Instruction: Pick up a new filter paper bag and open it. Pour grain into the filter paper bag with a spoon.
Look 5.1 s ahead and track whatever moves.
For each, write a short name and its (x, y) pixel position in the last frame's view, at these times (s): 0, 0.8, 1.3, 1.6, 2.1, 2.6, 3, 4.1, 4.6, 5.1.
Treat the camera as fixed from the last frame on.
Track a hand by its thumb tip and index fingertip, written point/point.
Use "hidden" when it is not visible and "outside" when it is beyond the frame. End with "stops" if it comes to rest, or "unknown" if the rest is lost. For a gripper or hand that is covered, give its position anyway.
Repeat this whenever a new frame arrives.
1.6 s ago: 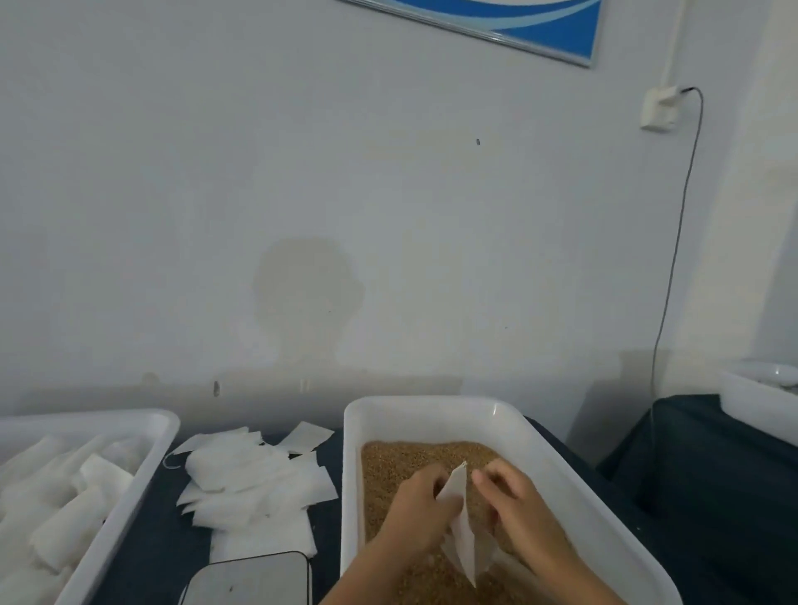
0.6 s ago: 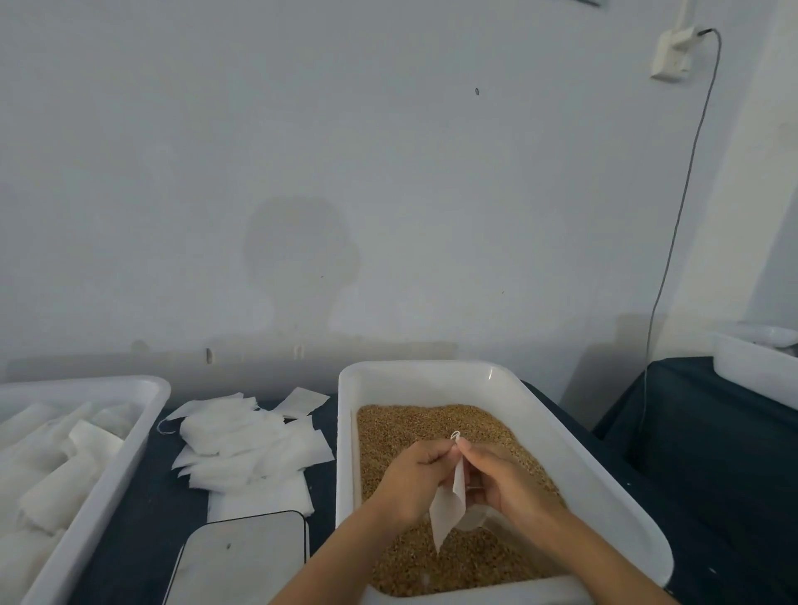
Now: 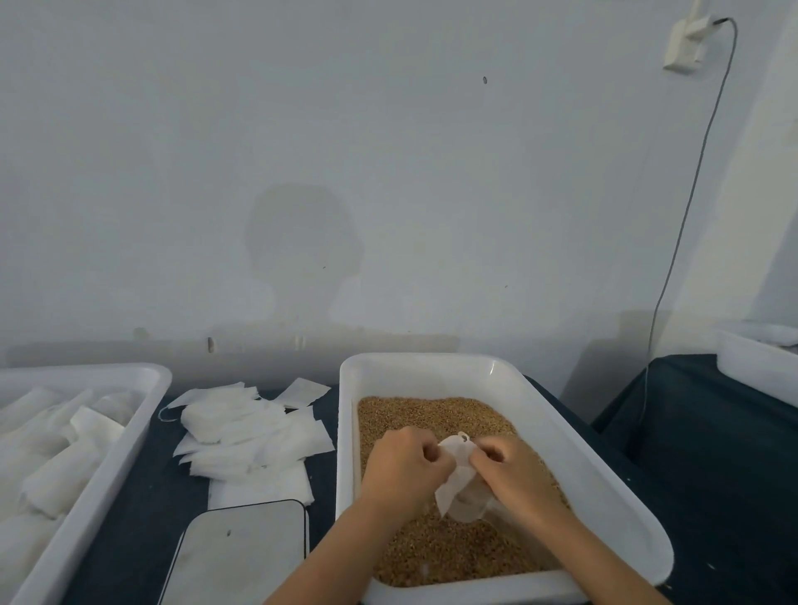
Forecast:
white filter paper bag: (454, 474) (433, 510) (422, 552) (425, 542) (429, 452) (421, 476) (421, 482) (407, 437) (416, 436) (407, 438)
clear plastic scoop: (480, 506) (480, 506) (521, 460) (466, 444) (468, 420) (518, 437) (499, 438) (482, 462) (466, 485) (466, 485)
left hand: (440, 455)/(431, 473) (444, 451)/(440, 457) (439, 477)/(441, 480) (439, 472)/(447, 465) (425, 445)/(425, 439) (424, 453)/(421, 447) (426, 457)/(421, 456) (403, 401)/(395, 410) (411, 398)/(405, 407) (398, 392)/(395, 387)
right hand: (465, 452)/(472, 480) (472, 510)/(490, 494) (534, 451)/(540, 440) (487, 433)/(488, 435) (474, 420)/(479, 423) (541, 449)/(553, 439) (515, 435)/(515, 416) (497, 469)/(489, 447) (460, 456)/(438, 433) (426, 434)/(423, 431)

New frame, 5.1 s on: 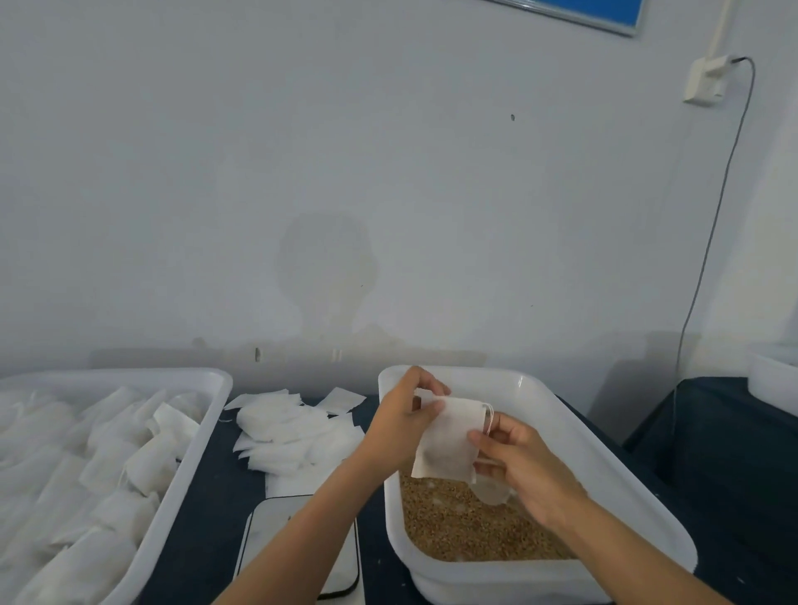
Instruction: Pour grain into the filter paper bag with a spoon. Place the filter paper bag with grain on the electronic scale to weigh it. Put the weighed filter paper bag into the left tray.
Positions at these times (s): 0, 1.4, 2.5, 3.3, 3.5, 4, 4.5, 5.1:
white filter paper bag: (449, 439) (298, 510) (301, 516) (304, 516) (313, 472) (446, 429) (463, 508) (463, 510)
clear plastic scoop: (496, 492) (496, 492) (496, 492) (496, 492) (496, 492) (496, 492) (509, 470) (469, 450)
left hand: (441, 398)/(440, 392) (282, 497)/(275, 488) (232, 511)/(237, 495) (305, 475)/(304, 461) (320, 445)/(316, 445) (443, 397)/(443, 398) (452, 474)/(471, 480) (471, 486)/(478, 474)
right hand: (465, 437)/(462, 434) (323, 499)/(321, 503) (349, 504)/(347, 479) (305, 473)/(307, 469) (329, 478)/(326, 433) (504, 445)/(496, 436) (524, 475)/(529, 491) (477, 447)/(488, 462)

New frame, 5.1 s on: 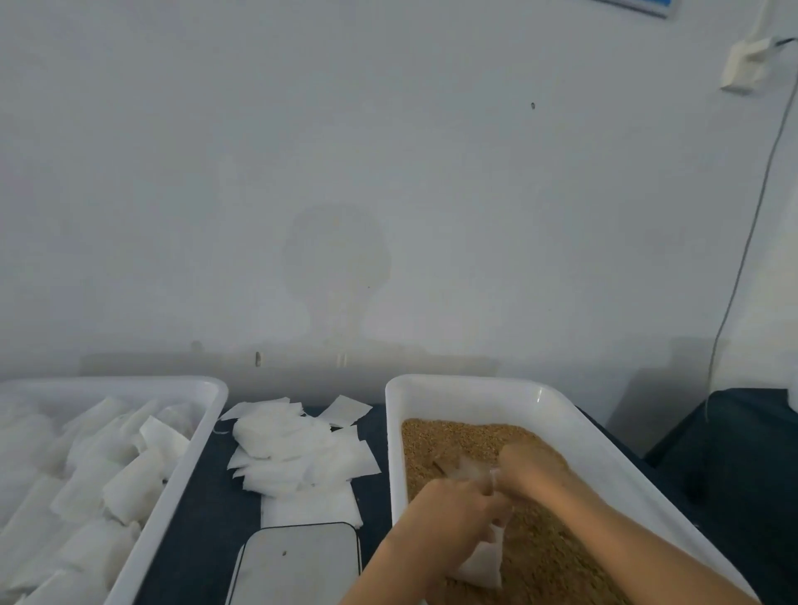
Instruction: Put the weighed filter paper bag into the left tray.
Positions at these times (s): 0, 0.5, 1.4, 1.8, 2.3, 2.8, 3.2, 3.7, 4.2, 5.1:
white filter paper bag: (483, 549) (482, 541) (476, 538) (476, 538) (475, 534) (471, 533) (472, 537) (470, 537) (428, 451) (299, 545)
clear plastic scoop: (486, 474) (527, 451) (568, 479) (568, 479) (572, 496) (549, 496) (536, 521) (517, 542) stops
left hand: (491, 521)/(499, 507) (460, 493)/(480, 491) (479, 498)/(483, 497) (479, 497)/(480, 494) (475, 490)/(479, 488) (473, 488)/(479, 490) (460, 494)/(475, 495) (460, 492)/(474, 493) (422, 460)/(418, 431) (279, 525)/(274, 533)
right hand: (495, 471)/(508, 489) (535, 458)/(551, 463) (586, 476)/(576, 464) (585, 471)/(571, 453) (595, 505)/(606, 500) (556, 498)/(556, 514) (529, 516)/(521, 469) (478, 521)/(493, 518) (445, 422)/(457, 441) (324, 518)/(318, 518)

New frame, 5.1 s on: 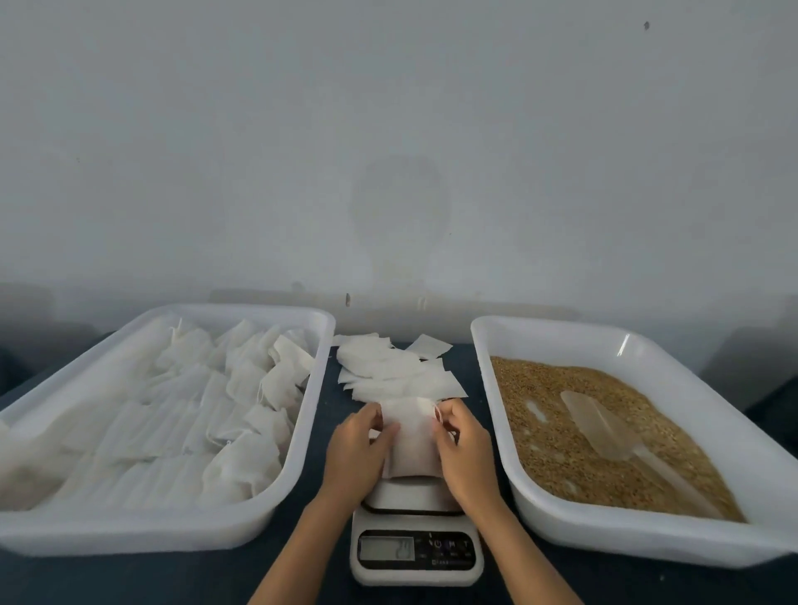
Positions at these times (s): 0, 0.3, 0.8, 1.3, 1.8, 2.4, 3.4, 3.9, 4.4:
white filter paper bag: (410, 438) (409, 440) (409, 440) (409, 440) (412, 438) (410, 435) (62, 436) (11, 458) outside
left hand: (395, 421)/(391, 426) (361, 423)/(361, 415) (344, 428)/(349, 425) (343, 429)/(349, 424) (398, 407)/(391, 405) (404, 413)/(393, 393) (59, 416)/(47, 421) outside (81, 399)/(92, 364)
right hand: (432, 418)/(427, 418) (446, 433)/(440, 410) (460, 438)/(453, 419) (460, 439)/(453, 420) (430, 422)/(426, 407) (421, 417)/(418, 393) (107, 423)/(101, 406) (63, 454)/(47, 458) (105, 432)/(79, 425)

